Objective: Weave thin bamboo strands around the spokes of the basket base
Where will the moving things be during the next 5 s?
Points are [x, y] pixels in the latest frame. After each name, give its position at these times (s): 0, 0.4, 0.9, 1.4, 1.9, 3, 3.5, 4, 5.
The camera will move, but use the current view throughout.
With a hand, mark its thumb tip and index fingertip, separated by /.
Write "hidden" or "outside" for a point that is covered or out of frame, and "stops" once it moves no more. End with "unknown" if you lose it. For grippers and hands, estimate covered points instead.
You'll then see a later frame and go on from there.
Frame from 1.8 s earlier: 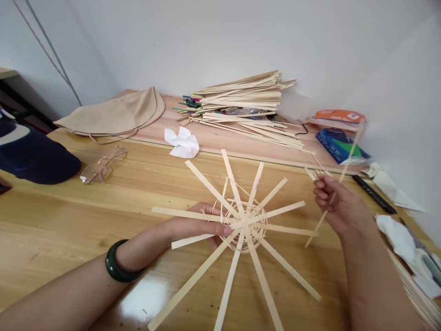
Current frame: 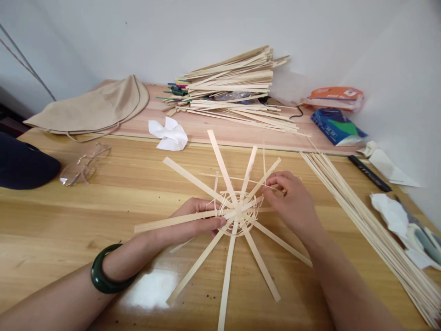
bamboo basket base with radial spokes: [238, 211] [232, 199] [232, 197] [222, 181] [223, 183] [200, 162] [192, 157] [207, 168] [225, 190]
thin kinked bamboo strand: [258, 183] [265, 173] [275, 173] [267, 152] [272, 173] [319, 171] [327, 182] [317, 174] [301, 179]
left hand: [230, 220]/[235, 221] [227, 209]/[231, 209] [225, 207]/[229, 203] [217, 195]/[218, 194] [218, 196]/[222, 195] [193, 179]/[197, 177] [192, 169]/[193, 170] [195, 185]/[203, 177] [218, 205]/[228, 199]
right hand: [263, 187]/[264, 192] [276, 173]/[281, 169] [270, 180]/[271, 184] [276, 171]/[278, 180] [255, 182]/[257, 194] [322, 163]/[320, 167] [320, 162]/[313, 162] [323, 188]/[321, 191] [236, 192]/[235, 200]

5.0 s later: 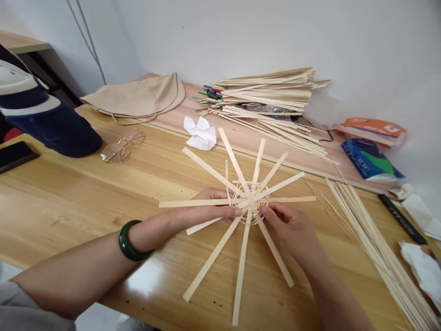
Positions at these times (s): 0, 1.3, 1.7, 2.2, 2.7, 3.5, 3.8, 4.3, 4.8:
bamboo basket base with radial spokes: [251, 200] [245, 185] [259, 222] [257, 230] [249, 232] [248, 236] stops
left hand: [246, 214]/[253, 211] [235, 189]/[243, 195] [249, 224]/[254, 229] [250, 235]/[253, 239] [215, 222]/[213, 219] [251, 241]/[251, 215] [250, 240]/[251, 215] [250, 240]/[258, 218] [252, 240]/[255, 220]
right hand: [261, 206]/[256, 212] [280, 239]/[284, 260] [275, 208]/[273, 186] [268, 206]/[266, 211] [261, 207]/[260, 214] [264, 214]/[259, 217] [269, 217]/[264, 219] [269, 227]/[265, 232] [265, 228]/[264, 233]

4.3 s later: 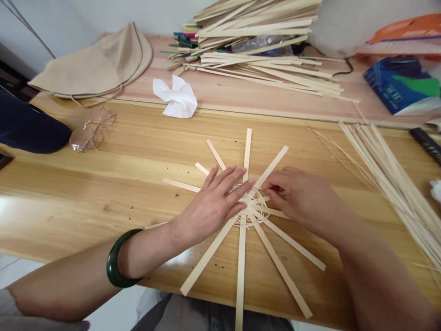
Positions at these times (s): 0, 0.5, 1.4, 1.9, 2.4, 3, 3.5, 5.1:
left hand: [246, 205]/[254, 182] [249, 205]/[251, 184] [248, 218]/[260, 193] [249, 217]/[261, 191] [250, 219]/[261, 188] [255, 219]/[262, 193] [260, 220]/[265, 193] [256, 209]/[262, 182]

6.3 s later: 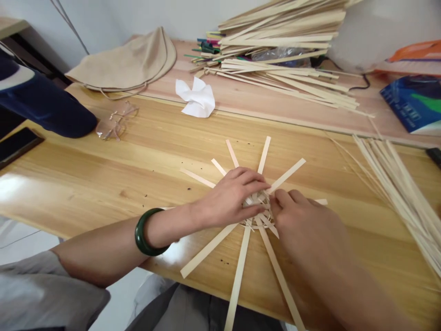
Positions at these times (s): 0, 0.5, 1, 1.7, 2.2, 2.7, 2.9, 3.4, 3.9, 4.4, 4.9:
bamboo basket base with radial spokes: [253, 206] [251, 205] [241, 185] [245, 188] stops
thin bamboo strip: hidden hidden hidden hidden hidden hidden hidden hidden hidden [406, 185] [440, 184]
left hand: [265, 204]/[270, 186] [226, 191]/[234, 181] [249, 195]/[253, 166] [255, 198]/[258, 176] [258, 198]/[261, 177] [257, 199]/[262, 177] [258, 198]/[263, 176] [258, 198]/[264, 181] stops
right hand: [289, 216]/[275, 215] [278, 215]/[266, 210] [265, 192]/[256, 177] [277, 186]/[267, 179] [279, 184]/[272, 182] [280, 185]/[272, 183] [279, 185]/[273, 182] [279, 185]/[273, 183] [289, 181]/[281, 175] [392, 185]/[387, 189] [421, 178]/[415, 183]

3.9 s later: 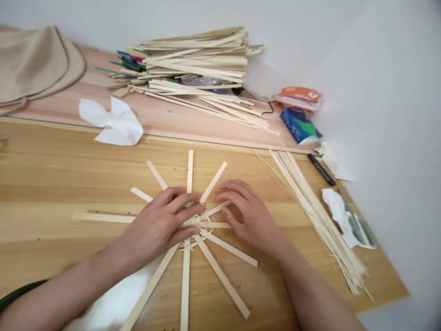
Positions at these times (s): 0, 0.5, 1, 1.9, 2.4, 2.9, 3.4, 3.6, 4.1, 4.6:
thin bamboo strip: hidden [303, 183] [317, 180] [332, 179] hidden hidden hidden hidden hidden hidden
long thin bamboo strip: hidden hidden hidden hidden hidden [308, 194] [317, 189] [294, 207] [277, 233] [275, 233]
right hand: [227, 205]/[220, 200] [297, 185]/[295, 188] [309, 177]/[307, 181] [324, 170]/[324, 168] [301, 185]/[300, 186] [303, 185]/[302, 191] [308, 176]/[310, 176] [286, 198]/[290, 199] [272, 233]/[268, 230] [265, 231]/[263, 229]

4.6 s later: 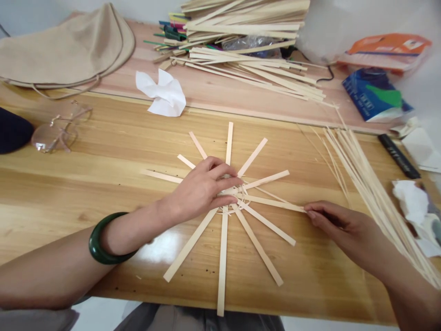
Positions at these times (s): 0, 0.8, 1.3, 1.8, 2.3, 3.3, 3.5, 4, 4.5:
long thin bamboo strip: [319, 218] [318, 218] [320, 218] [319, 225] [316, 223] [317, 222] [316, 224] [315, 236] [322, 249]
right hand: [307, 214]/[303, 213] [307, 214]/[305, 216] [305, 206]/[301, 211] [285, 201]/[278, 199] [268, 196]/[259, 187] [266, 196]/[259, 187] [266, 199]/[258, 190] [269, 208]/[257, 192] [277, 213]/[267, 200]

